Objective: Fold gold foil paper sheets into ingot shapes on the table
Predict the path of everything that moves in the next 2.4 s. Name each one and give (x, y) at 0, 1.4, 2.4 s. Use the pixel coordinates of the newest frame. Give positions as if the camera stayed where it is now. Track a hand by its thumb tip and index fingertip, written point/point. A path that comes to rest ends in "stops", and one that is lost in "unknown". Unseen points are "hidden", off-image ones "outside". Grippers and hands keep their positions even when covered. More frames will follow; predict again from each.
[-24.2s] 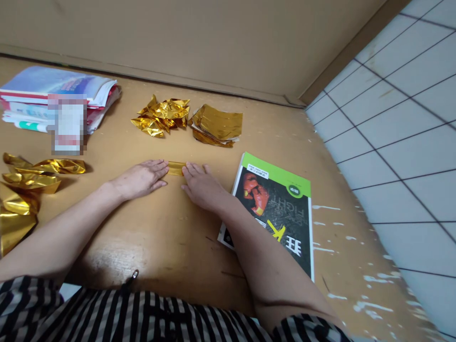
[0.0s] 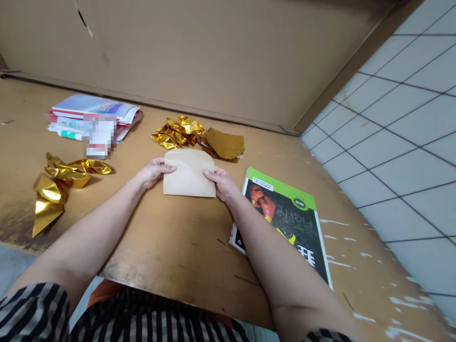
left hand: (179, 170)/(176, 164) (186, 181)/(186, 174) (175, 166)/(179, 158)
right hand: (202, 172)/(199, 169) (200, 165)/(203, 163) (199, 176)/(207, 181)

